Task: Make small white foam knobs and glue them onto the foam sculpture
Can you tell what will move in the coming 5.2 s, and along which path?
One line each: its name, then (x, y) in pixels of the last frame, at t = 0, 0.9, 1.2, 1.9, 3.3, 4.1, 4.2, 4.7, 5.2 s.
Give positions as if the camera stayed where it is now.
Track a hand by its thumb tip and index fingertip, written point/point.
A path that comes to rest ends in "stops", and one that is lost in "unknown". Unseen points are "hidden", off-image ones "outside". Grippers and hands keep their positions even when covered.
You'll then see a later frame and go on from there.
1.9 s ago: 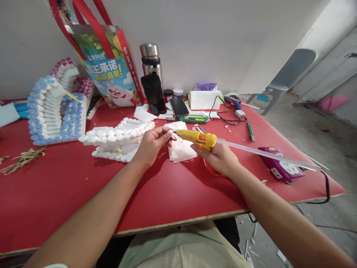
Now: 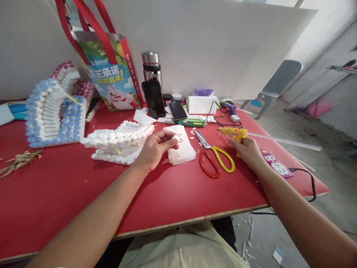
scissors with red and yellow handles: (211, 152) (211, 152) (211, 152) (211, 152) (211, 152) (211, 152) (211, 152) (210, 152) (220, 146)
left hand: (179, 140)/(176, 137) (176, 138)/(175, 136) (177, 137)/(174, 137) (180, 140)/(174, 141) (177, 137)/(175, 140) (181, 140)/(178, 145) (182, 142)/(180, 145) (177, 140)/(177, 136) (176, 141)/(175, 135)
right hand: (227, 138)/(232, 145) (183, 141)/(175, 134) (182, 145)/(174, 134) (186, 146)/(174, 137) (183, 145)/(177, 134) (183, 147)/(182, 143) (183, 147)/(182, 142) (209, 157)/(213, 153) (212, 153)/(213, 146)

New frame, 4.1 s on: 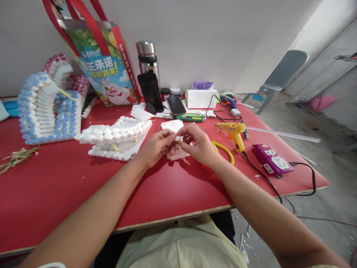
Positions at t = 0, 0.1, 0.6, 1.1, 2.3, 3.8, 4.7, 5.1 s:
scissors with red and yellow handles: (213, 146) (213, 146) (208, 147) (218, 140) (196, 151) (200, 151) (206, 147) (200, 152)
small white foam knob: (178, 138) (179, 138) (174, 134) (175, 132) (175, 135) (176, 135) (175, 135) (174, 138)
left hand: (178, 135)/(175, 140) (179, 137)/(178, 140) (173, 135)/(174, 131) (173, 136)/(172, 130) (178, 137)/(173, 135) (177, 140)/(174, 136) (173, 137)/(175, 135) (172, 140)/(175, 135)
right hand: (180, 142)/(179, 138) (181, 142)/(179, 137) (207, 152)/(212, 148) (210, 148)/(212, 141) (185, 157)/(192, 147) (187, 162)/(194, 145) (193, 158)/(199, 145) (189, 165)/(195, 146)

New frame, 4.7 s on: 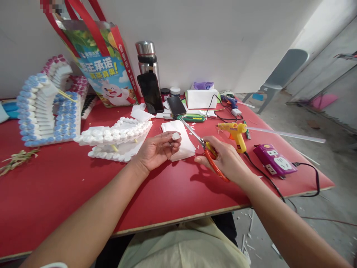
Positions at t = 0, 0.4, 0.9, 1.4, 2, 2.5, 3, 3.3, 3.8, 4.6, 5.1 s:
scissors with red and yellow handles: (208, 148) (201, 153) (202, 154) (206, 149) (204, 150) (203, 150) (215, 142) (215, 143) (212, 146) (204, 150) (204, 152)
left hand: (174, 138)/(176, 136) (173, 141)/(176, 136) (178, 141)/(180, 139) (178, 139)/(178, 133) (179, 139)/(178, 134) (180, 139)/(178, 135) (179, 137)/(181, 131) (179, 137)/(178, 136) (179, 139)/(180, 131) (183, 140)/(180, 133) (183, 140)/(180, 135)
right hand: (194, 160)/(200, 146) (190, 166)/(196, 147) (192, 164)/(197, 149) (195, 159)/(200, 141) (197, 155)/(199, 141) (199, 154)/(201, 143) (203, 145)/(210, 137) (203, 147)/(210, 138) (200, 154)/(206, 139) (195, 155)/(200, 140) (195, 156)/(200, 146)

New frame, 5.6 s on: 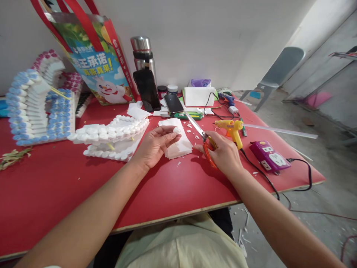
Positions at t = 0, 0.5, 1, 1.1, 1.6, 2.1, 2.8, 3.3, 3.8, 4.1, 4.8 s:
scissors with red and yellow handles: (208, 141) (208, 141) (206, 137) (217, 141) stops
small white foam knob: (177, 131) (176, 134) (178, 132) (178, 131) (177, 133) (177, 135) (174, 133) (154, 143) hidden hidden hidden
thin white foam sheet: (177, 141) (177, 141) (177, 141) (177, 141) (177, 141) (177, 141) (177, 141) (177, 141) (177, 141) (174, 138) (190, 123)
left hand: (177, 135)/(175, 128) (180, 137)/(177, 132) (180, 135)/(178, 130) (179, 134)/(176, 126) (179, 138)/(177, 123) (182, 138)/(176, 124) (173, 134)/(173, 129) (154, 133)/(158, 133) (159, 134)/(162, 133) (162, 132)/(166, 130) (164, 122)/(168, 121)
right hand: (198, 145)/(204, 138) (201, 144)/(206, 134) (198, 137)/(202, 142) (185, 134)/(193, 144) (175, 129)/(178, 141) (179, 122)/(180, 140) (180, 123)/(180, 141) (185, 121)/(184, 135) (178, 150)/(178, 148) (180, 147)/(180, 147) (195, 120)/(196, 122)

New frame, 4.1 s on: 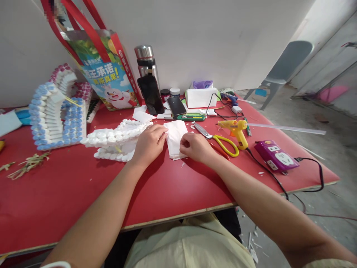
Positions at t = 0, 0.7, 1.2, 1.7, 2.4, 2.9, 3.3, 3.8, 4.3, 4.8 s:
thin white foam sheet: (177, 139) (191, 125) (178, 150) (183, 150) (185, 147) (186, 149) (182, 144) (188, 143) (194, 147) (185, 143)
left hand: (165, 133)/(169, 132) (167, 124)/(172, 123) (178, 141)/(172, 121) (177, 138)/(174, 141) (164, 132)/(174, 132) (179, 139)/(178, 138) (175, 138)/(176, 136) (168, 136)/(178, 132) (176, 138)/(178, 135) (174, 137)/(176, 133)
right hand: (184, 148)/(184, 148) (197, 122)/(198, 124) (182, 133)/(181, 137) (183, 137)/(182, 135) (191, 132)/(189, 133) (182, 135)/(180, 134) (184, 138)/(182, 135) (188, 133)/(186, 133) (188, 137)/(182, 136) (182, 139)/(178, 137)

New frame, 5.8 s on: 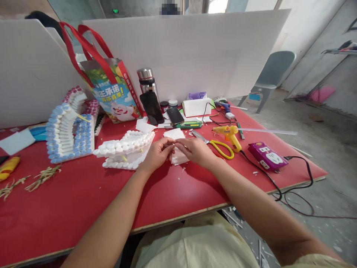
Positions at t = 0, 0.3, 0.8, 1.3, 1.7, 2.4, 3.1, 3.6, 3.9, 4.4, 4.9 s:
thin white foam sheet: (178, 147) (177, 148) (178, 149) (187, 154) (188, 153) (177, 151) (177, 148) (180, 152) (186, 159) stops
left hand: (176, 146)/(176, 145) (177, 144)/(174, 144) (178, 146)/(175, 144) (175, 145)/(179, 145) (176, 145)/(179, 141) (174, 146)/(172, 153) (169, 143)/(172, 152) (174, 143)/(173, 150) (173, 145)/(172, 152) (171, 149)/(174, 143) (177, 142)/(180, 141)
right hand: (178, 144)/(175, 146) (176, 146)/(176, 151) (177, 146)/(180, 151) (178, 143)/(182, 147) (180, 143)/(183, 146) (175, 147)/(177, 149) (177, 145)/(178, 149) (178, 144)/(180, 146) (176, 145)/(177, 149) (176, 142)/(180, 145) (177, 141)/(179, 144)

